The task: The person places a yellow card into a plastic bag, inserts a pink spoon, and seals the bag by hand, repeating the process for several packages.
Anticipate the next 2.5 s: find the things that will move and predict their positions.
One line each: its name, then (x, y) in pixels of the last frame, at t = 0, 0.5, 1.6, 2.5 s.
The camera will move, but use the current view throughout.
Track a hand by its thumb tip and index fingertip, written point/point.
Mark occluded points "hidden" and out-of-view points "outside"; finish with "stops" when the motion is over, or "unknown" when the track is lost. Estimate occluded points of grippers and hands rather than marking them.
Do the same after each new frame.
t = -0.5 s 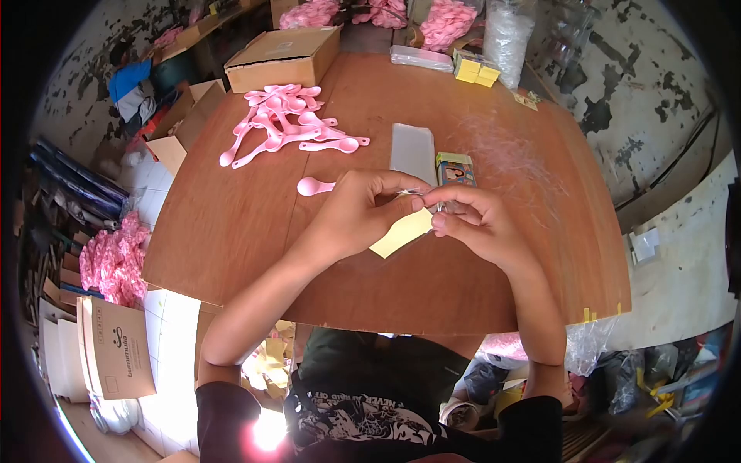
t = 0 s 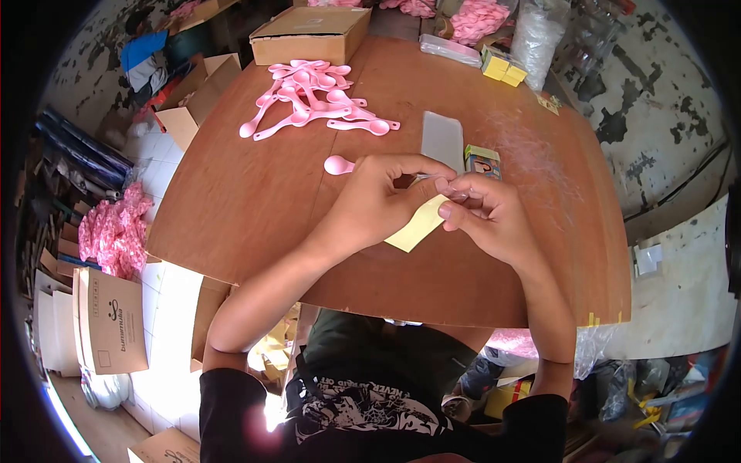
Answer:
clear plastic bag with yellow card: (423, 218) (377, 236) (391, 253) (390, 231)
pink plastic spoon: (350, 167) (350, 167) (359, 163) (460, 176)
left hand: (448, 185)/(452, 177) (414, 185)/(420, 182) (412, 276)/(434, 235) (413, 241)/(425, 185)
right hand: (440, 209)/(438, 200) (411, 221)/(407, 212) (379, 168)/(386, 159) (506, 160)/(506, 149)

